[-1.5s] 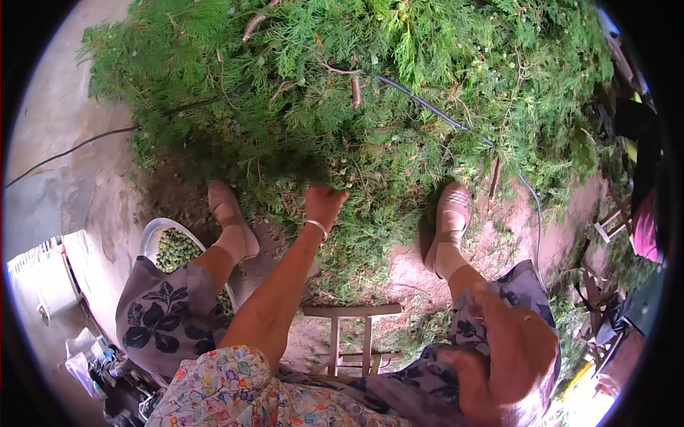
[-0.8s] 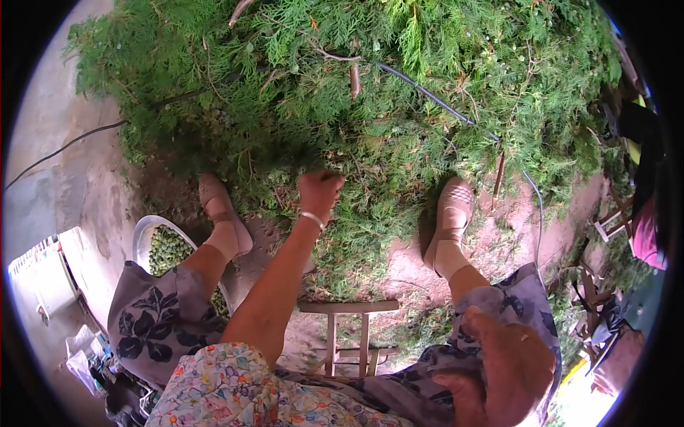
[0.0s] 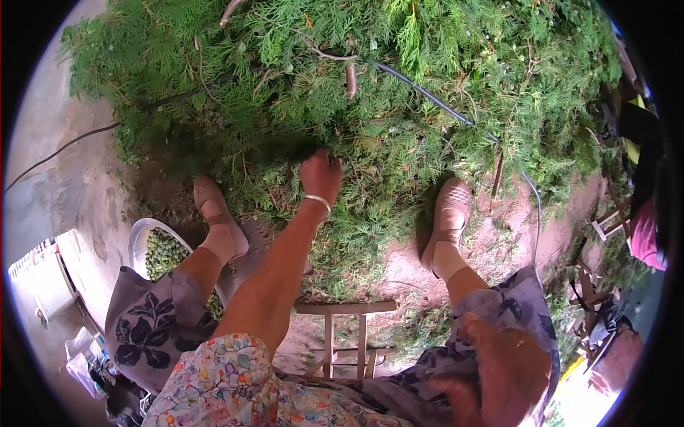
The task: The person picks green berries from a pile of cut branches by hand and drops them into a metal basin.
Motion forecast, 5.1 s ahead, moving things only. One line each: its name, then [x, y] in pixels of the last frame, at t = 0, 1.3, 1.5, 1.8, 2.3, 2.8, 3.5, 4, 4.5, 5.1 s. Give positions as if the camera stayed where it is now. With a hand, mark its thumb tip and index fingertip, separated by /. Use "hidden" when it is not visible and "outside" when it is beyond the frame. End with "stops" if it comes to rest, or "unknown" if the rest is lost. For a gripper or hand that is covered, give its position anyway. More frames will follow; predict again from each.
handful of green berries: hidden [284, 399] outside outside outside outside outside [80, 366] hidden hidden
left hand: [334, 158]/[330, 155] [290, 391]/[303, 361] outside outside outside outside outside [59, 350]/[56, 337] [116, 310]/[109, 299] [65, 333]/[76, 322]
right hand: [438, 354]/[476, 300] outside [434, 408]/[471, 362] outside/[343, 420] outside [585, 377]/[549, 377] outside outside outside outside/[410, 419]

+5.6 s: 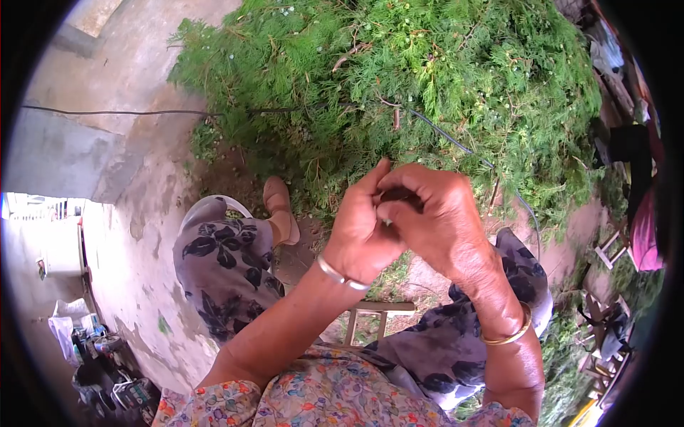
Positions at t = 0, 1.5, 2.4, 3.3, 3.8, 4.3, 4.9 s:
left hand: [377, 155]/[389, 166] [381, 246]/[382, 228] [388, 217]/[389, 218] [429, 199]/[429, 201] [443, 186]/[445, 165] [380, 290]/[394, 281] [403, 205]/[409, 201]
right hand: [394, 203]/[390, 189] [500, 191]/[507, 195] [490, 205]/[493, 185] [506, 190]/[507, 193] [546, 168]/[525, 179] [554, 176]/[539, 187] [544, 173]/[532, 193]

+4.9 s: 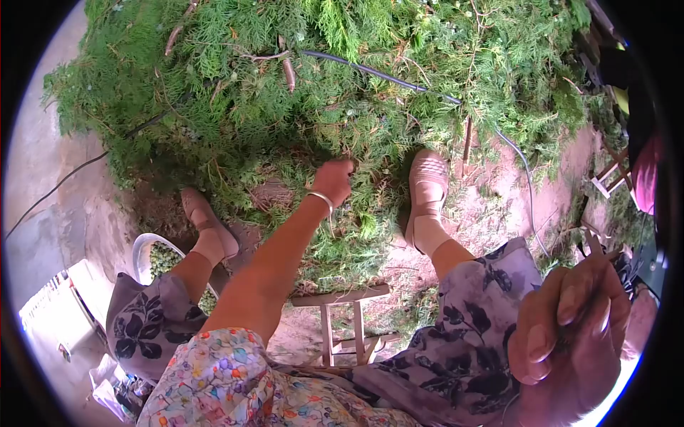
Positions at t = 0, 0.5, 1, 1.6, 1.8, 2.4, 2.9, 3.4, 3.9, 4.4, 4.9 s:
handful of green berries: hidden hidden hidden hidden hidden [363, 366] [241, 306] [178, 258] [408, 327] [614, 311] [598, 293]
left hand: [342, 179]/[349, 170] [334, 190]/[334, 192] [313, 213]/[314, 207] [336, 195]/[332, 190] [330, 223]/[324, 217] [330, 384]/[339, 361] [356, 345]/[349, 316] [148, 210]/[185, 199] unknown
right hand: [611, 280]/[565, 309] [602, 303]/[550, 324] [601, 330]/[542, 314] [561, 333]/[522, 334] [475, 324]/[469, 284] [385, 381]/[416, 383] [379, 363]/[404, 368] [346, 382]/[309, 336] [514, 273]/[406, 280] [646, 255]/[632, 280] [625, 242]/[599, 257]

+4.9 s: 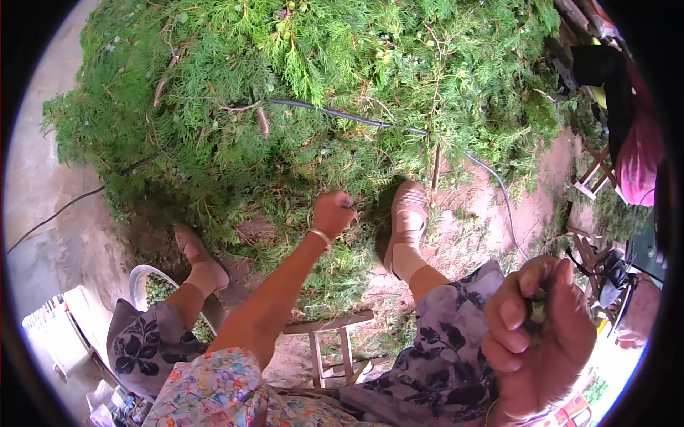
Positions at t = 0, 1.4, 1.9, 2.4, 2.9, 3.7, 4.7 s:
handful of green berries: [537, 310] [504, 350] [480, 359] [469, 348] [441, 378] [360, 350] hidden
small green sprig with berries: hidden hidden hidden hidden [315, 230] [274, 356] [179, 346]
left hand: [353, 211]/[350, 199] [347, 241]/[356, 212] [330, 270]/[348, 249] [327, 184]/[331, 175] [277, 199]/[329, 206] [247, 348]/[299, 273] [125, 312]/[189, 289]
right hand: [571, 256]/[532, 276] [538, 288]/[503, 321] [513, 309]/[476, 335] [501, 296]/[464, 326] [467, 310]/[429, 353] [322, 343]/[320, 315] [171, 325]/[178, 318]

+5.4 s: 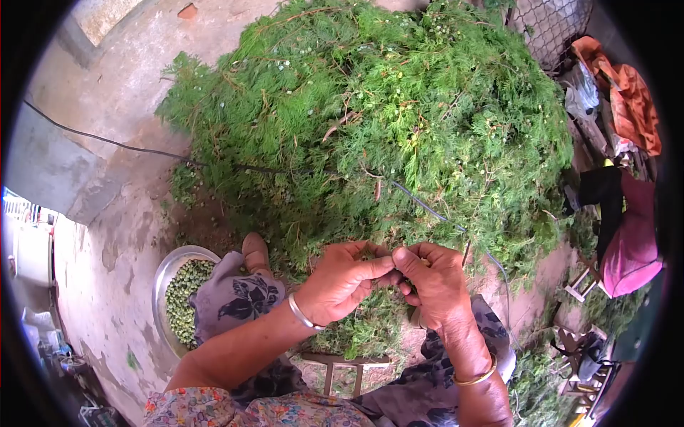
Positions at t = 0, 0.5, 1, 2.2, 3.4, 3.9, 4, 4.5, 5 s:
handful of green berries: hidden [417, 274] [436, 262] hidden [549, 286] [541, 283] [542, 286] [522, 276] [500, 277]
small green sprig with berries: [378, 274] [381, 276] [367, 265] hidden hidden hidden hidden hidden hidden
left hand: [391, 260]/[395, 254] [385, 256]/[399, 256] [367, 236]/[379, 245] [365, 235]/[394, 252] [392, 292]/[394, 289] [397, 288]/[398, 286] [404, 292]/[407, 288] [388, 296]/[389, 296] [358, 259]/[356, 254]
right hand: [397, 249]/[396, 262] [412, 251]/[397, 251] [434, 237]/[422, 237] [364, 285]/[367, 272] [559, 270]/[548, 277] [548, 270]/[534, 281] [551, 269]/[537, 281] [531, 267]/[518, 272] [508, 258]/[495, 276]

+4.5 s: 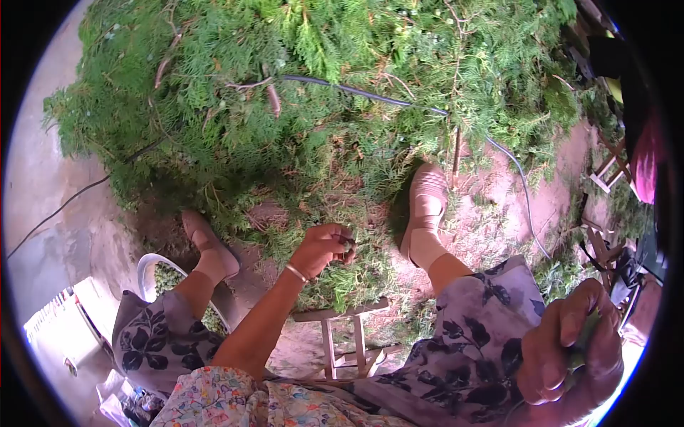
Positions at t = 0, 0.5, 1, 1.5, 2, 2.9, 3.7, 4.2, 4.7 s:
handful of green berries: [578, 347] [512, 375] [480, 364] [482, 392] [507, 387] [509, 381] [469, 405] [469, 391] [507, 383]
left hand: [350, 244]/[351, 243] [307, 192]/[302, 186] [246, 206]/[279, 193] unknown
right hand: [606, 311]/[573, 338] [559, 328]/[504, 341] [526, 315]/[464, 307] [540, 318]/[475, 371] [557, 307]/[485, 346] [566, 295]/[504, 332] [542, 360]/[455, 381] [525, 335]/[460, 348] [557, 324]/[492, 358]

